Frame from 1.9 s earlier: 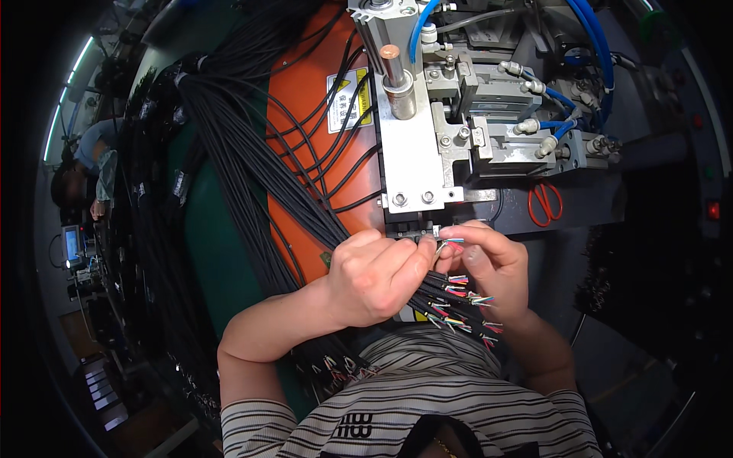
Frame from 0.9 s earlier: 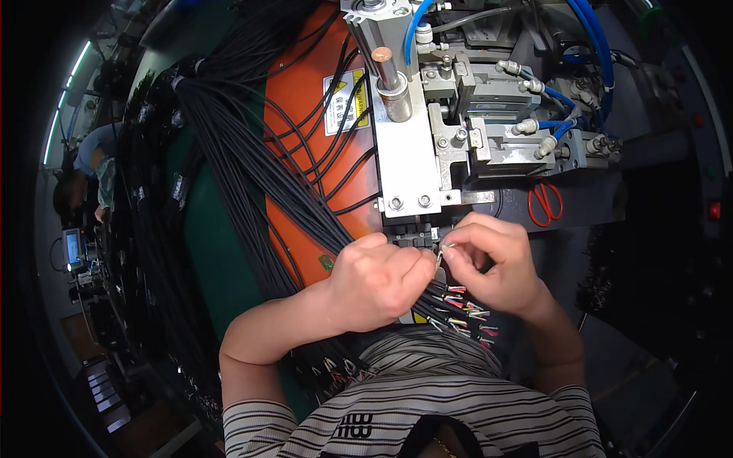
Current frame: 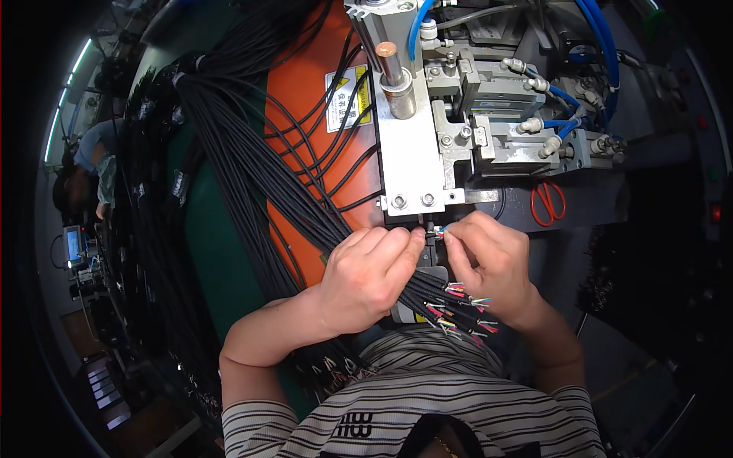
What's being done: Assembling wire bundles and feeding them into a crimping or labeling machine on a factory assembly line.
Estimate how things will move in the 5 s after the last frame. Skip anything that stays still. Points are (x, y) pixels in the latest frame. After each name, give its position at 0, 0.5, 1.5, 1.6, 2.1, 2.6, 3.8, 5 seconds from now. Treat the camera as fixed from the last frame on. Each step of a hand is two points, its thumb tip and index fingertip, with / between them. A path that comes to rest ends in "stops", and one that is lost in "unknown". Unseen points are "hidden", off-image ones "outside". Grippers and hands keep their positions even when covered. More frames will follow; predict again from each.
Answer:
bundle of black cables with colored wire ends: (321, 224) (319, 225) (322, 226) (322, 226) (319, 225) (299, 218) (314, 218) (319, 224)
left hand: (404, 268)/(421, 230) (411, 268)/(434, 235) (413, 267)/(428, 236) (414, 267)/(429, 237) (411, 263)/(431, 231) (372, 244)/(385, 211) (408, 309)/(423, 262) (426, 282)/(429, 259)
right hand: (451, 234)/(453, 232) (449, 238)/(451, 231) (451, 238)/(451, 230) (450, 241)/(451, 233) (449, 230)/(450, 226) (451, 227)/(455, 221) (443, 261)/(431, 248) (450, 252)/(444, 242)

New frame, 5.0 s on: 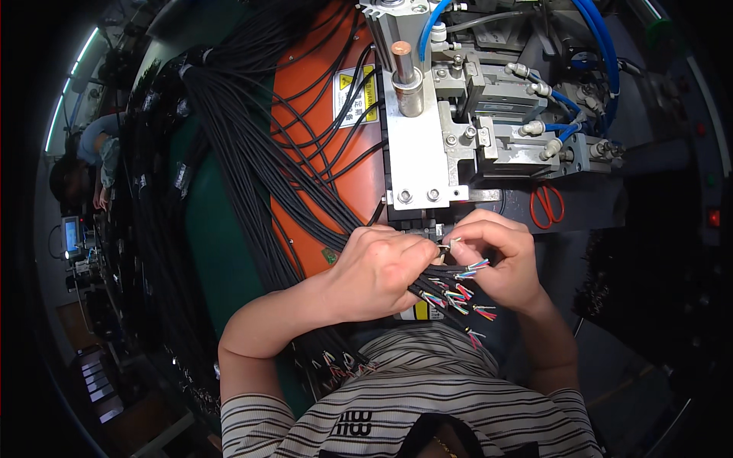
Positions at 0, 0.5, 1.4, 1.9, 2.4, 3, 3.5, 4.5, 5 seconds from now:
bundle of black cables with colored wire ends: (323, 220) (320, 225) (321, 227) (301, 221) (314, 227) (316, 222) (320, 223) stops
left hand: (426, 280)/(430, 257) (411, 270)/(432, 232) (420, 260)/(432, 232) (378, 259)/(394, 231) (396, 278)/(417, 239) (426, 263)/(423, 238) (429, 264)/(430, 244) (428, 271)/(429, 246) (409, 261)/(425, 228)
right hand: (451, 251)/(445, 240) (449, 241)/(454, 237) (454, 227)/(454, 220) (449, 231)/(452, 229) (450, 257)/(443, 235) (455, 232)/(437, 221) (437, 248)/(436, 226) (450, 243)/(446, 239) (452, 238)/(455, 234)

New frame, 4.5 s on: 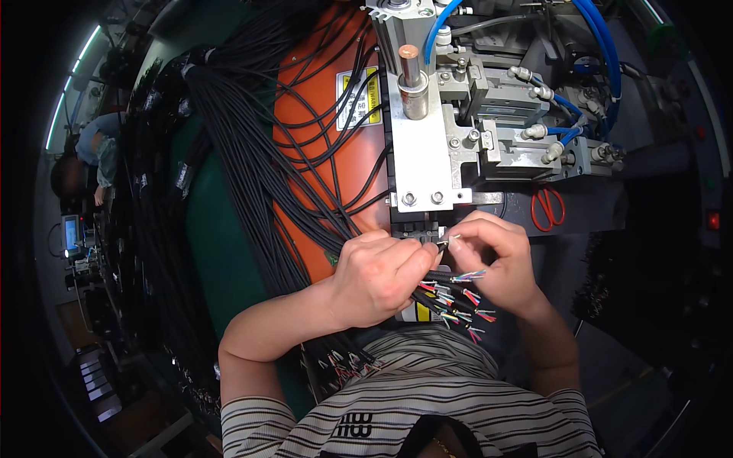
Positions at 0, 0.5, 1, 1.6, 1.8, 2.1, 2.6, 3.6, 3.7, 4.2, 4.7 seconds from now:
bundle of black cables with colored wire ends: (323, 226) (322, 227) (322, 227) (322, 229) (322, 231) (321, 228) (305, 221) (322, 225) stops
left hand: (430, 272)/(430, 247) (411, 263)/(427, 230) (408, 264)/(425, 231) (413, 268)/(439, 234) (414, 268)/(441, 232) (414, 265)/(442, 231) (380, 253)/(391, 224) (407, 277)/(437, 248) (424, 273)/(438, 247) (426, 267)/(421, 255) (424, 271)/(424, 253)
right hand: (451, 245)/(448, 240) (454, 239)/(457, 235) (454, 236)/(456, 236) (451, 244)/(454, 233) (455, 240)/(455, 230) (453, 233)/(453, 226) (459, 242)/(454, 231) (458, 245)/(453, 239) (458, 245)/(453, 239) (438, 256)/(435, 221) (454, 246)/(440, 233)

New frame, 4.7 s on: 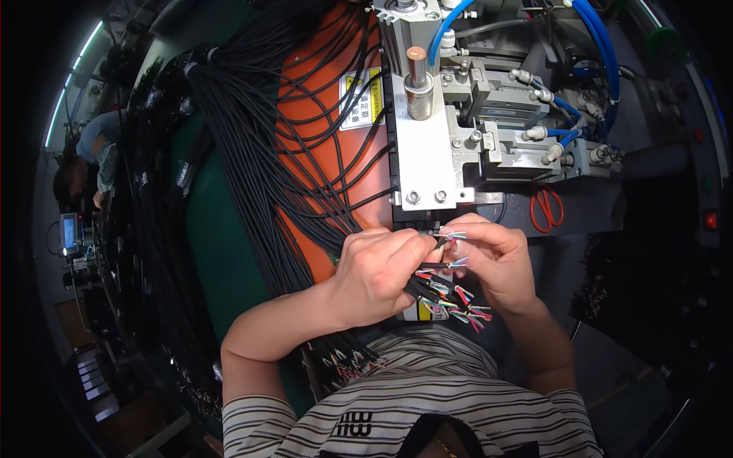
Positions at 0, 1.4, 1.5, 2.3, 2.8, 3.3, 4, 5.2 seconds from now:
left hand: (426, 271)/(427, 253) (425, 269)/(422, 266) (423, 270)/(420, 269) (420, 270)/(431, 238) (417, 272)/(439, 236) (416, 264)/(432, 233) (412, 276)/(418, 239) (423, 271)/(424, 255)
right hand: (455, 246)/(442, 233) (455, 248)/(447, 237) (450, 256)/(443, 243) (457, 242)/(460, 237) (452, 241)/(456, 236) (455, 231)/(458, 228) (448, 251)/(443, 235) (442, 245)/(440, 221)

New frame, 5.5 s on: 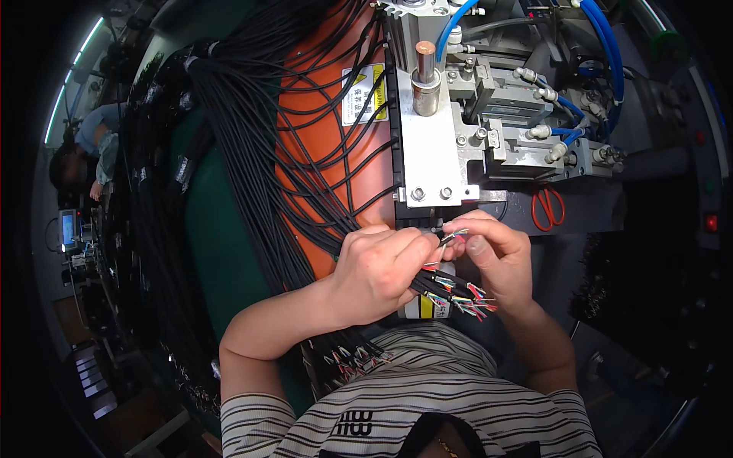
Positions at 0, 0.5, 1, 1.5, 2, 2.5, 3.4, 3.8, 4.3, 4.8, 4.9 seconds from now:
bundle of black cables with colored wire ends: (325, 227) (324, 227) (324, 226) (326, 228) (325, 225) (306, 221) (318, 221) (320, 221) (324, 223) stops
left hand: (428, 270)/(429, 249) (428, 277)/(428, 259) (420, 274)/(434, 225) (420, 264)/(439, 233) (419, 261)/(437, 229) (384, 247)/(397, 220) (427, 271)/(429, 238) (423, 281)/(432, 248) (422, 276)/(424, 259) (437, 268)/(426, 263) (437, 268)/(427, 264)
right hand: (458, 242)/(445, 224) (459, 247)/(449, 238) (458, 237)/(462, 234) (453, 235)/(458, 232) (458, 227)/(461, 224) (452, 268)/(443, 244) (481, 221)/(447, 223) (455, 248)/(443, 239) (448, 251)/(447, 223) (460, 242)/(442, 234) (462, 242)/(445, 233)

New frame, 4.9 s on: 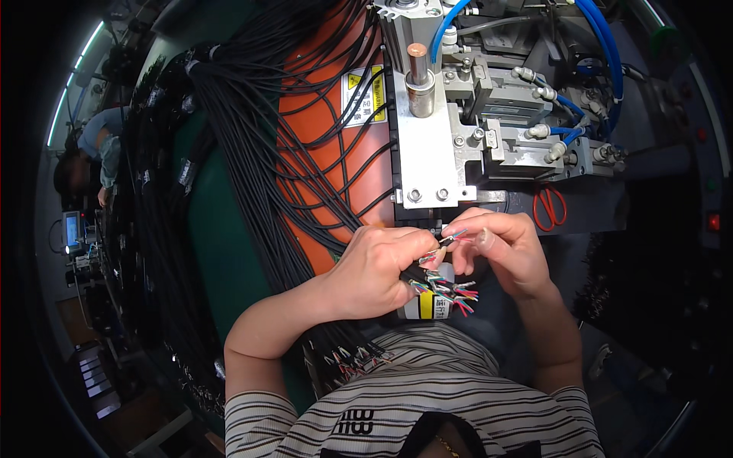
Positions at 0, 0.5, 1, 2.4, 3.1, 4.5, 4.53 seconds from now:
bundle of black cables with colored wire ends: (325, 224) (326, 225) (323, 230) (320, 228) (310, 225) (323, 223) (323, 222)
left hand: (437, 268)/(427, 264) (437, 275)/(425, 268) (416, 272)/(435, 231) (406, 258)/(433, 228) (405, 254)/(407, 237) (435, 256)/(430, 242) (436, 253)/(430, 240)
right hand: (461, 242)/(444, 233) (457, 245)/(446, 237) (463, 236)/(465, 235) (456, 228)/(459, 225) (446, 245)/(438, 227) (445, 251)/(443, 218) (445, 250)/(445, 216)

